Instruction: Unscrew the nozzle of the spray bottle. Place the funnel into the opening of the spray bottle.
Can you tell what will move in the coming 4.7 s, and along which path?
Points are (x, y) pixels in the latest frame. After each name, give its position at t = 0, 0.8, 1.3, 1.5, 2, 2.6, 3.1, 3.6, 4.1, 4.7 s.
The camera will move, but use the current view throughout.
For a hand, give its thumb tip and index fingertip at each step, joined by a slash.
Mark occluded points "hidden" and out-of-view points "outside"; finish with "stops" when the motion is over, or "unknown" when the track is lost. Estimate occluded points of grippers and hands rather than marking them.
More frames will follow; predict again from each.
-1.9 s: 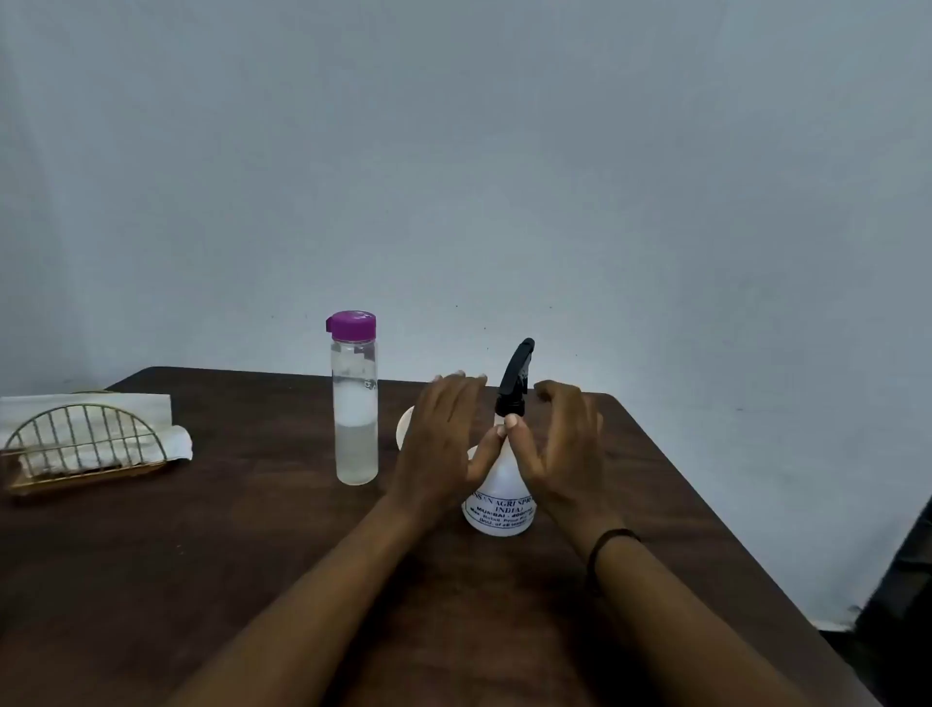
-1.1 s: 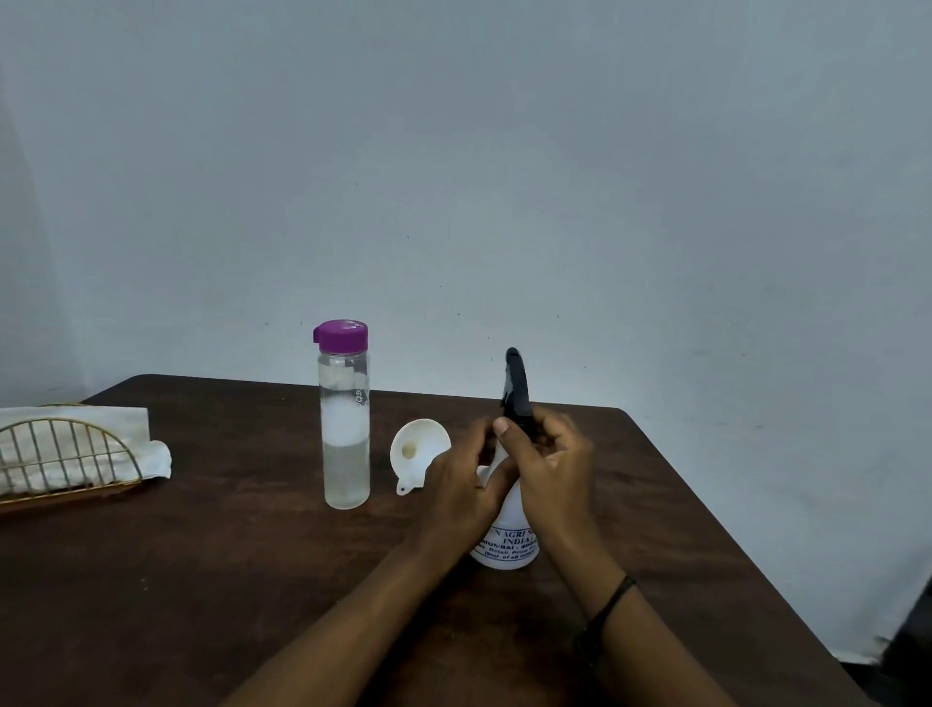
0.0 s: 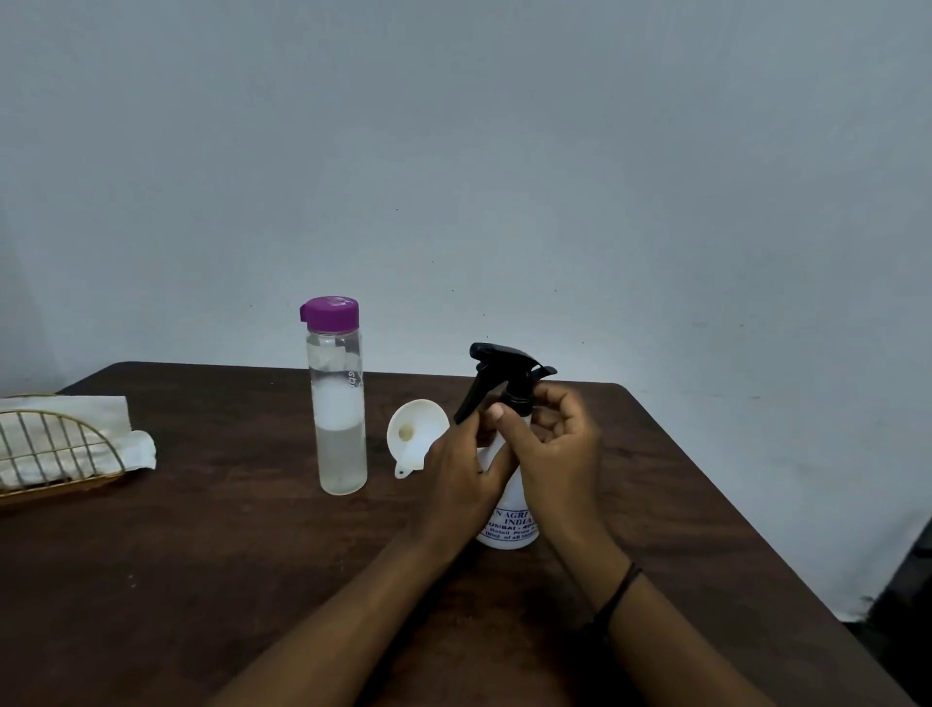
black trigger spray nozzle with tube: (508, 369) (502, 358) (519, 354) (517, 345) (534, 276) (668, 149) (665, 252) (606, 447) (596, 460) (597, 527)
left hand: (509, 428)/(514, 409) (516, 431)/(507, 396) (521, 433)/(514, 401) (523, 432)/(508, 398) (525, 431)/(512, 403) (531, 437)/(510, 401) (524, 438)/(510, 403) (524, 439)/(511, 404) (511, 431)/(506, 412) (417, 450)/(397, 431)
right hand: (494, 407)/(520, 386) (505, 410)/(517, 385) (508, 393)/(529, 383) (513, 388)/(529, 365) (530, 325)/(542, 304) (621, 219)/(640, 200) (625, 292)/(629, 305) (596, 459)/(627, 464) (597, 444)/(630, 464) (426, 470)/(427, 467)

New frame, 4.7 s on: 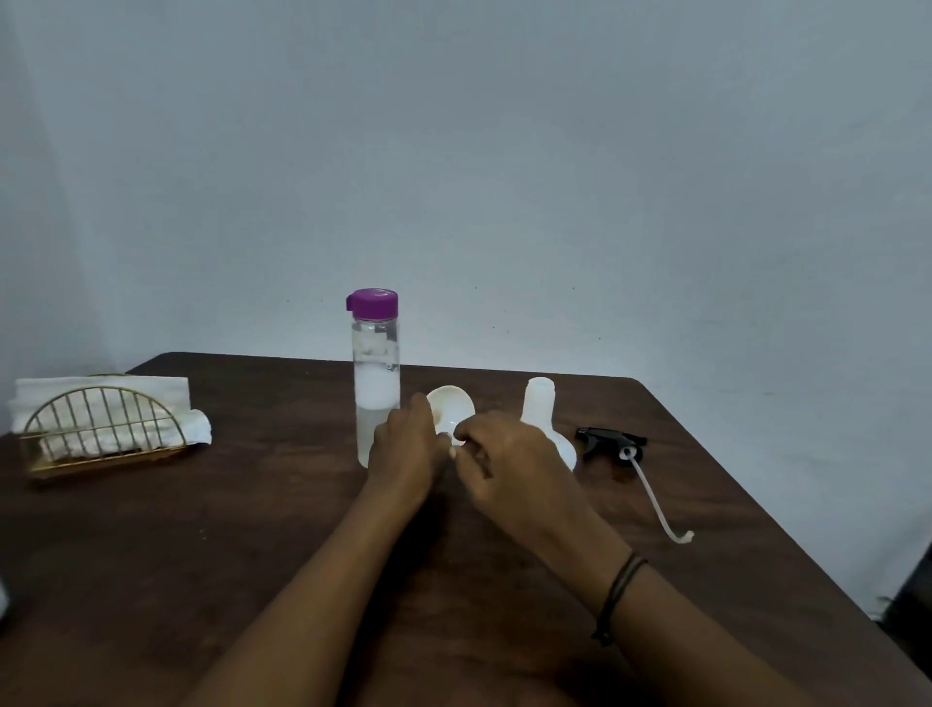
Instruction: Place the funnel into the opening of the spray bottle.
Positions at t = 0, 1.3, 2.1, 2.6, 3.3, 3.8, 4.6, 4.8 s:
white plastic funnel: (450, 411) (451, 422) (468, 359) (514, 365) (588, 316) (569, 323) (551, 345) (550, 346)
left hand: (447, 432)/(428, 415) (416, 421)/(411, 422) (421, 352)/(417, 380) (470, 350)/(462, 391) (544, 432)/(514, 386) (547, 436)/(523, 396) (548, 437)/(529, 401) (547, 435)/(532, 401)
right hand: (460, 444)/(461, 442) (438, 483)/(440, 479) (500, 412)/(534, 348) (488, 402)/(552, 326) (572, 337)/(620, 302) (556, 334)/(596, 306) (536, 357)/(584, 318) (528, 367)/(587, 318)

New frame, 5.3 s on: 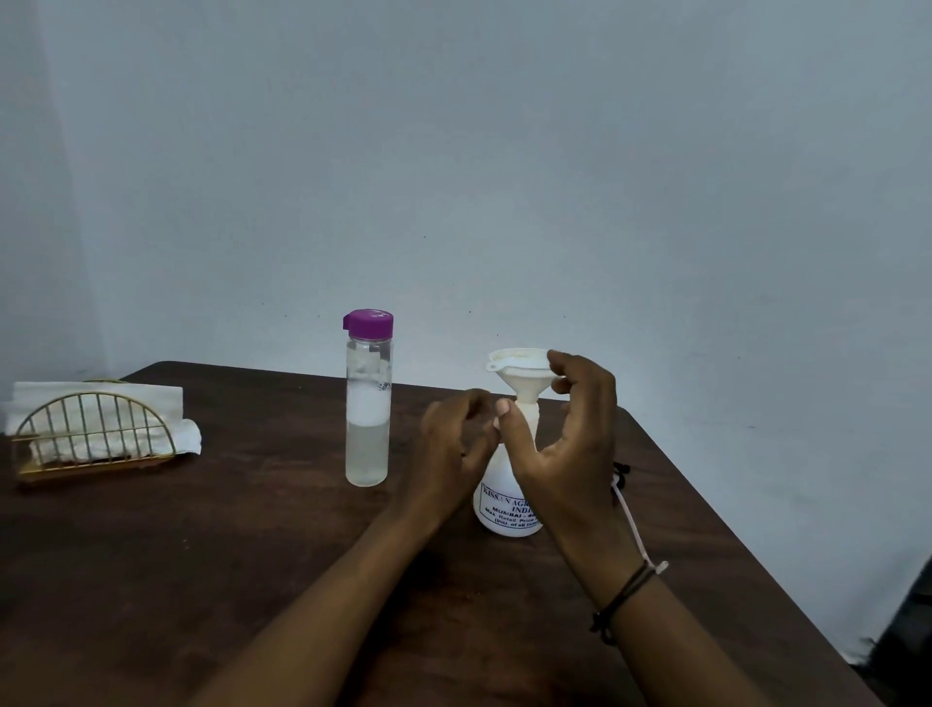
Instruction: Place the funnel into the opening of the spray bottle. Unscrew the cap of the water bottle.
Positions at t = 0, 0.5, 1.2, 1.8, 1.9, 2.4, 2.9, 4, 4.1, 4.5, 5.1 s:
clear water bottle: (367, 411) (367, 411) (345, 406) (347, 414) (349, 414) (339, 418) (339, 416) (342, 416) stops
left hand: (497, 416)/(488, 401) (404, 372)/(400, 363) (377, 377)/(338, 339) (377, 378)/(359, 342) (378, 377)/(361, 346) (382, 384)/(363, 344) (382, 383)/(356, 340) (387, 387)/(351, 341) stops
right hand: (509, 400)/(551, 358) (441, 435)/(459, 388) (362, 350)/(394, 305) (352, 334)/(382, 310) (359, 334)/(390, 305) (365, 336)/(373, 315) (368, 333)/(382, 300) (377, 325)/(386, 298) (367, 318)/(381, 299) (350, 330)/(371, 306) (343, 331)/(379, 301)

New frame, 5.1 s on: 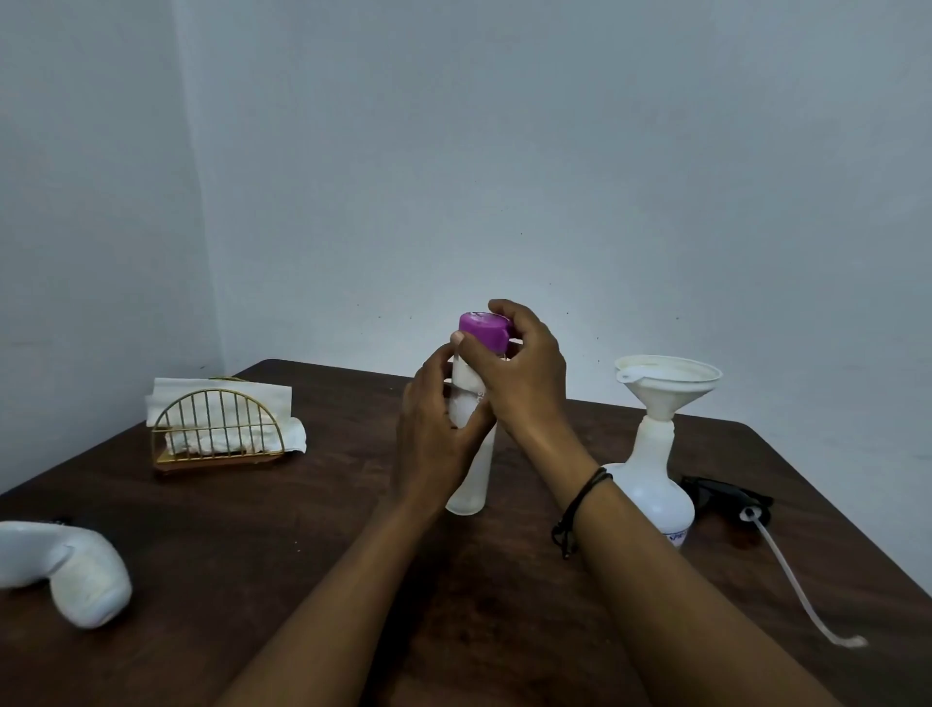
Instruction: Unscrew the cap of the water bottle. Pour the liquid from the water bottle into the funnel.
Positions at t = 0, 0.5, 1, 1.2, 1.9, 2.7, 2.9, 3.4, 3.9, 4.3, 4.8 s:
clear water bottle: (472, 429) (471, 427) (475, 426) (473, 418) (462, 419) (462, 419) (463, 420) (479, 426) (619, 458) (793, 514) (844, 474)
purple bottle cap: (484, 331) (480, 329) (492, 325) (506, 305) (525, 350) (508, 476) stops
left hand: (497, 394)/(453, 341) (494, 391)/(453, 343) (499, 396)/(458, 345) (500, 392)/(457, 340) (480, 388)/(443, 345) (480, 389)/(443, 346) (482, 389)/(443, 343) (499, 398)/(470, 346) (559, 441)/(545, 382) (656, 446)/(589, 371) (692, 417)/(659, 388)
right hand: (455, 333)/(490, 301) (471, 336)/(488, 308) (468, 329)/(503, 299) (483, 317)/(520, 293) (510, 348)/(544, 320) (520, 396)/(520, 403) (483, 361)/(476, 380) (454, 402)/(501, 368) (594, 415)/(653, 388) (753, 455)/(825, 428) (777, 440)/(813, 391)

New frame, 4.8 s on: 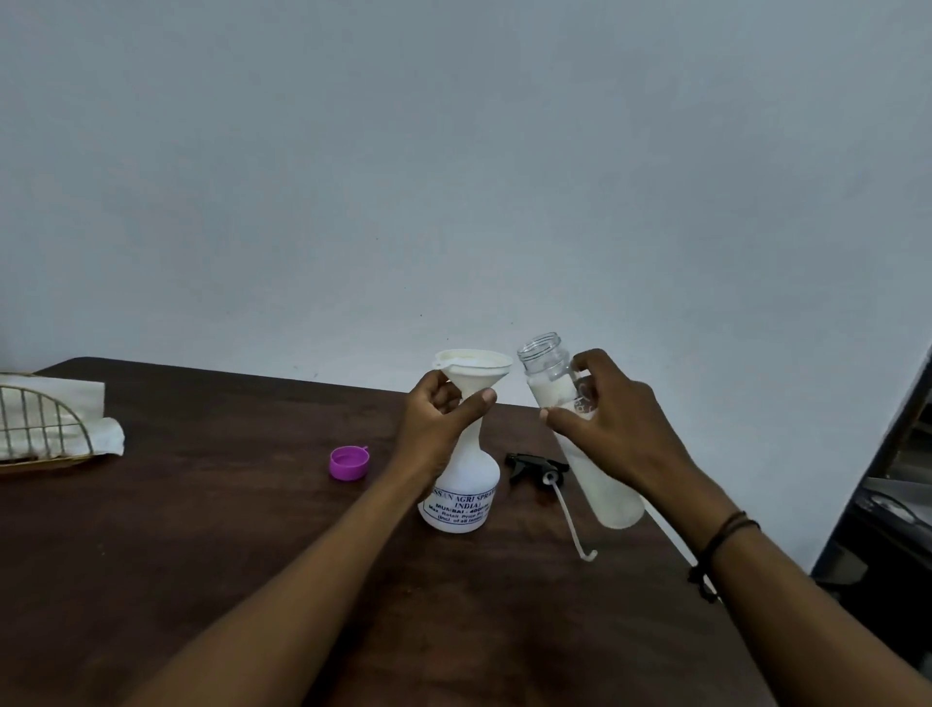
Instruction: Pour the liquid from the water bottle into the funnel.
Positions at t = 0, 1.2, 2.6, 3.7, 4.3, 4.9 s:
clear water bottle: (581, 433) (618, 402) (618, 377) (617, 356) (607, 338) (588, 298)
right hand: (542, 411)/(566, 375) (561, 399)/(559, 364) (561, 384)/(537, 337) (569, 371)/(529, 323) (574, 349)/(535, 326) (559, 327)/(504, 304)

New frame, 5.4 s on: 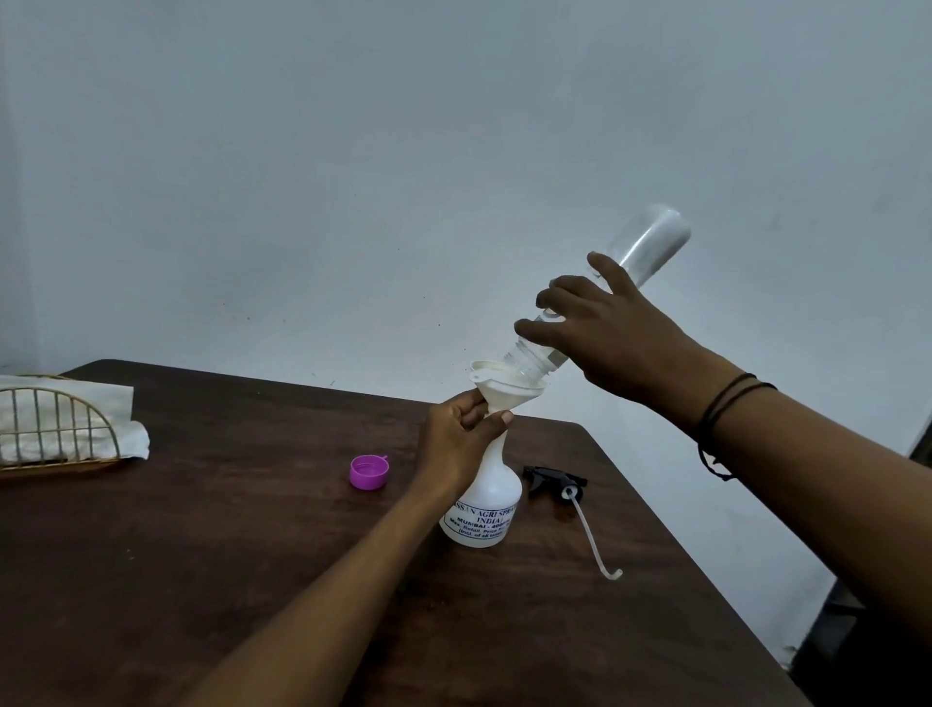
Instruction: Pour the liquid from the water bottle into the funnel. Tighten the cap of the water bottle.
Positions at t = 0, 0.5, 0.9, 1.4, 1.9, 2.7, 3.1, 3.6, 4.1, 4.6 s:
clear water bottle: (599, 296) (601, 297) (616, 321) (605, 423) (539, 482) (399, 452) (388, 443) stops
purple bottle cap: (368, 471) (368, 471) (368, 471) (368, 471) (368, 471) (366, 458) (328, 345) (394, 352) stops
left hand: (507, 414)/(501, 386) (508, 414)/(504, 386) (506, 414)/(501, 388) (508, 417)/(496, 396) (458, 416)/(459, 395) (385, 466)/(379, 457) (342, 347)/(332, 341) (406, 369)/(408, 339) (389, 334)/(404, 333) (406, 330)/(408, 326)
right hand: (602, 333)/(541, 324) (600, 332)/(543, 322) (600, 359)/(543, 320) (568, 413)/(572, 367) (509, 448)/(541, 399) (381, 428)/(413, 387) (366, 416)/(413, 369) (370, 419)/(403, 373) (363, 415)/(399, 371) (379, 421)/(407, 373)

